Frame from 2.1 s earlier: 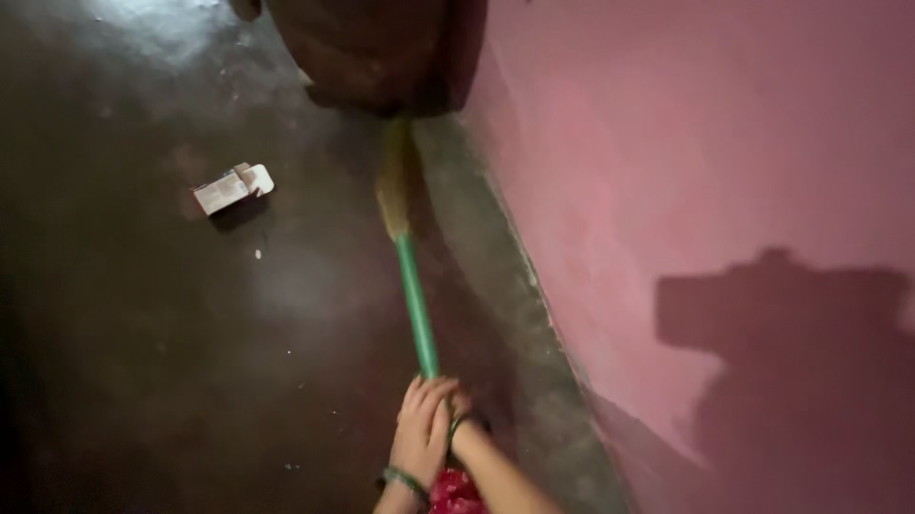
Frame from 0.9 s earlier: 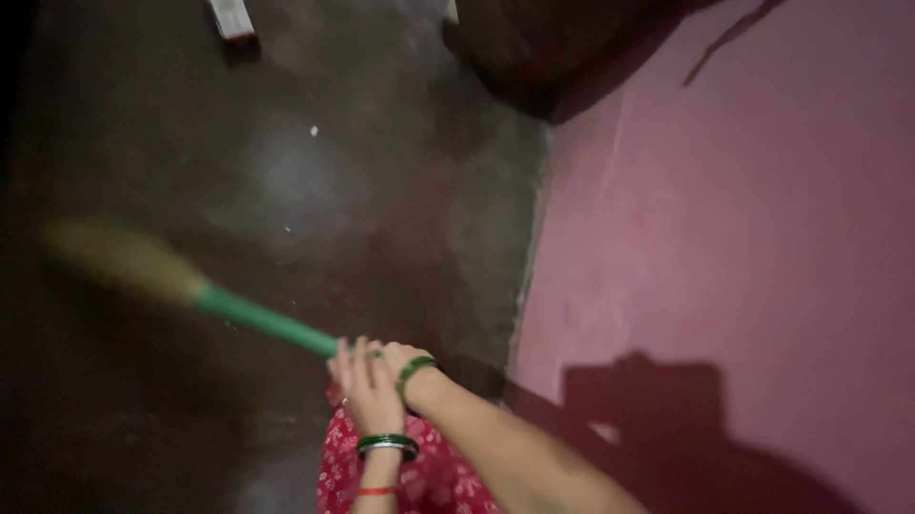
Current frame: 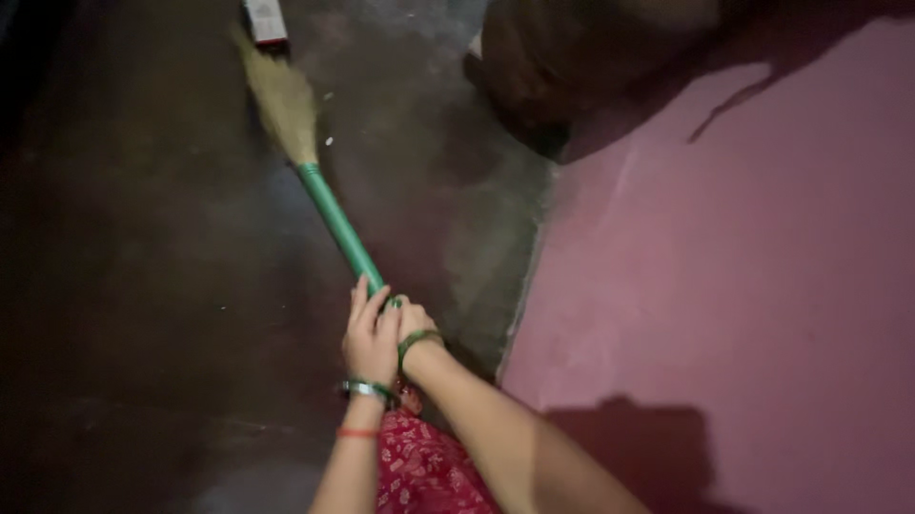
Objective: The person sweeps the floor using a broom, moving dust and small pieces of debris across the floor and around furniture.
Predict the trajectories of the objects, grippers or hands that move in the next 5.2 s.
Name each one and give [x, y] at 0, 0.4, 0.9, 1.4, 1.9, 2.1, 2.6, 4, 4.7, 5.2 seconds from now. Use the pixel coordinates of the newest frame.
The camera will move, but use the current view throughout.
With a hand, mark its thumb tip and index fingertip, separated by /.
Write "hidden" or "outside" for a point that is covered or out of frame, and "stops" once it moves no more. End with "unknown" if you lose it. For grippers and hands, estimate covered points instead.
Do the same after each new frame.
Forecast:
grass broom with green handle: [315, 181] [215, 316] [152, 248] [231, 168] [121, 198] [212, 93] outside outside [298, 121] [193, 5]
left hand: [392, 307]/[384, 289] [334, 361]/[318, 350] [301, 319]/[271, 298] [277, 339]/[258, 313] [214, 313]/[196, 294] [247, 240]/[232, 221] [214, 73]/[199, 67] outside [120, 104]/[181, 97] [50, 69]/[105, 35]
right hand: [379, 307]/[392, 313] [332, 381]/[348, 371] [283, 346]/[311, 343] [274, 287]/[308, 303] [200, 303]/[244, 315] [257, 208]/[289, 238] [217, 80]/[259, 123] outside [87, 62]/[96, 79] outside/[1, 56]

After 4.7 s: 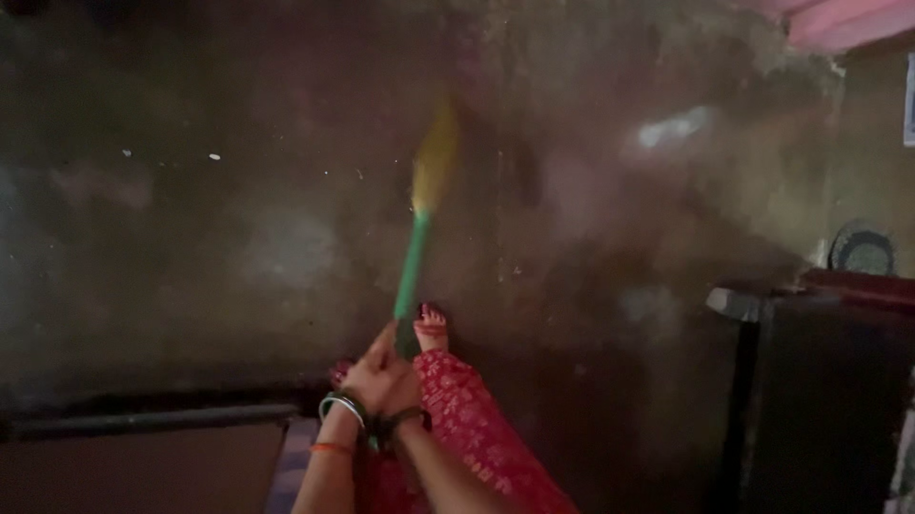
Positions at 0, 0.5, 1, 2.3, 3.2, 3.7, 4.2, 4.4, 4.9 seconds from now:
grass broom with green handle: [420, 231] [307, 296] [556, 338] [283, 240] [240, 185] [148, 262] [139, 219] [112, 230] [106, 158]
left hand: [399, 362]/[391, 319] [366, 405]/[331, 367] [503, 419]/[495, 389] [353, 345]/[339, 329] [226, 316]/[241, 299] [117, 360]/[135, 351] [69, 317]/[101, 306] [93, 335]/[122, 327] [40, 285]/[78, 282]
right hand: [356, 382]/[363, 383] [326, 444]/[334, 449] [481, 401]/[474, 404] [352, 358]/[360, 366] [260, 332]/[258, 367] [158, 384]/[171, 424] [161, 350]/[202, 387] [145, 338]/[184, 375] [139, 282]/[164, 318]

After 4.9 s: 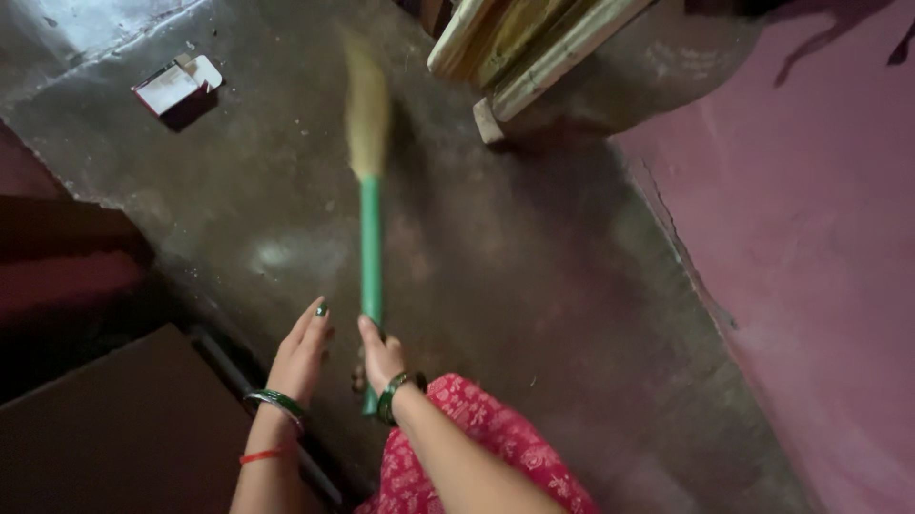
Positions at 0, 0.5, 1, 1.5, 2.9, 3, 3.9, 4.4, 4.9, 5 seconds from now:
grass broom with green handle: [370, 197] [290, 99] [349, 93] [394, 103] [375, 222] [374, 223] [485, 280] [454, 144] [314, 81] [344, 118]
small open cardboard box: [176, 86] [176, 86] [176, 86] [176, 86] [176, 86] [176, 86] [176, 86] [176, 86] outside outside
left hand: [318, 312]/[319, 299] [327, 253]/[334, 251] [358, 200]/[362, 206] [362, 215]/[366, 219] [481, 278]/[463, 273] [501, 284]/[484, 273] [615, 266]/[597, 258] [561, 164]/[563, 153] [395, 207]/[424, 194] [375, 236]/[407, 223]
right hand: [361, 316]/[360, 347] [334, 214]/[345, 253] [380, 198]/[392, 234] [404, 196]/[413, 234] [475, 275]/[496, 272] [489, 279]/[507, 276] [610, 265]/[617, 250] [557, 168]/[577, 170] [421, 187]/[434, 221] [414, 229]/[423, 263]

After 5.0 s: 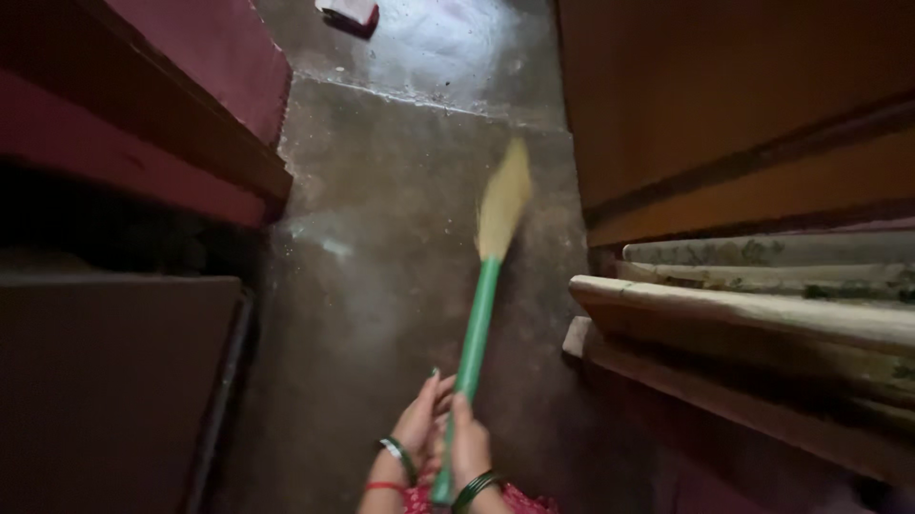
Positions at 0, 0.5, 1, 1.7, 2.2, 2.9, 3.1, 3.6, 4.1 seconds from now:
grass broom with green handle: [488, 277] [420, 146] [469, 162] [504, 42] [465, 27] [475, 233] [448, 135] [432, 232] [445, 252]
small open cardboard box: [347, 11] outside stops
left hand: [432, 373]/[460, 381] [360, 301]/[385, 304] [419, 257]/[441, 266] [449, 145]/[467, 167] [410, 133]/[428, 161] [389, 221]/[392, 245] [360, 218]/[370, 246] [363, 236]/[362, 259] [362, 210]/[364, 240]
right hand: [462, 394]/[445, 425] [418, 245]/[401, 280] [451, 246]/[434, 271] [494, 140]/[476, 169] [469, 137]/[446, 149] [397, 261]/[355, 264] [389, 224]/[346, 238] [343, 274]/[299, 280] [327, 268]/[289, 272]

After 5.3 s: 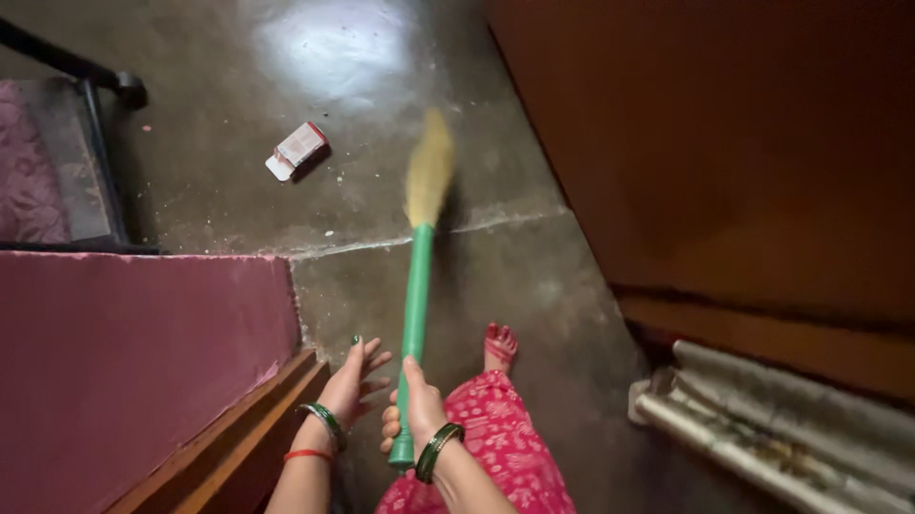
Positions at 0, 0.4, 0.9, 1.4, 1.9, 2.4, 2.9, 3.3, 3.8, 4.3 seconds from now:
grass broom with green handle: [422, 246] [395, 181] [360, 153] [284, 141] [226, 140] [310, 137] [392, 72] [431, 88] [370, 126] [296, 84]
small open cardboard box: [296, 150] [296, 150] [325, 99] outside stops
left hand: [356, 343]/[377, 344] [400, 296]/[415, 308] [411, 245]/[427, 262] [352, 222]/[385, 236] [304, 216]/[336, 232] [360, 175]/[387, 209] [415, 152]/[433, 192] [434, 151]/[459, 188] [415, 175]/[440, 208] [353, 196]/[400, 223]
right hand: [411, 354]/[395, 395] [460, 293]/[476, 318] [449, 220]/[477, 220] [361, 206]/[394, 219] [309, 188]/[344, 201] [400, 151]/[425, 145] [485, 72]/[506, 62] [519, 67]/[537, 56] [486, 126]/[508, 119] [409, 135]/[441, 138]

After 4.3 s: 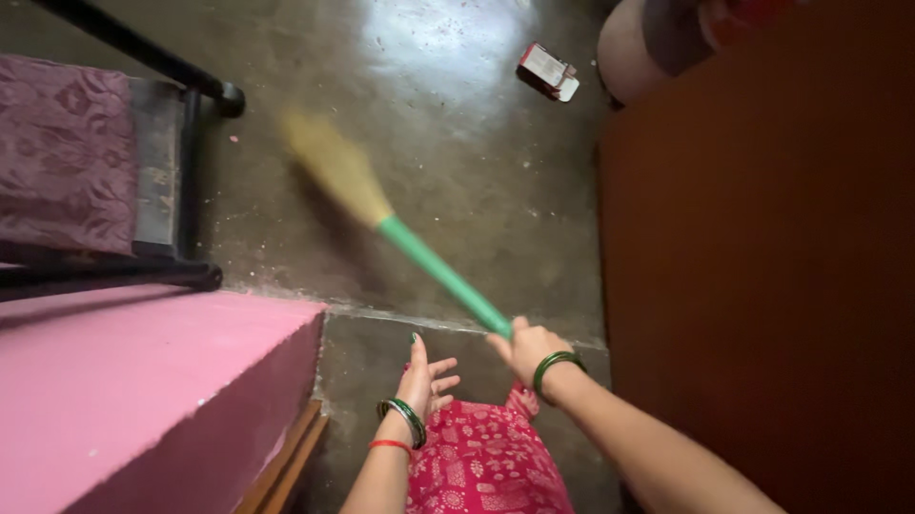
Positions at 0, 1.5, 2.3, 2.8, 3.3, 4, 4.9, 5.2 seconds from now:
grass broom with green handle: [399, 234] [343, 251] [360, 307] [357, 216] [369, 208] [487, 274] [462, 201] [321, 263]
left hand: [413, 340]/[447, 361] [386, 316]/[413, 344] [414, 333]/[442, 374] [388, 325]/[423, 351] [382, 310]/[401, 330] [520, 348]/[555, 371] [449, 320]/[458, 321] [377, 318]/[418, 319]
right hand: [491, 333]/[520, 334] [422, 336]/[448, 333] [440, 361]/[461, 349] [434, 322]/[455, 318] [421, 301]/[439, 307] [561, 364]/[578, 353] [505, 311]/[516, 312] [411, 330]/[428, 312]

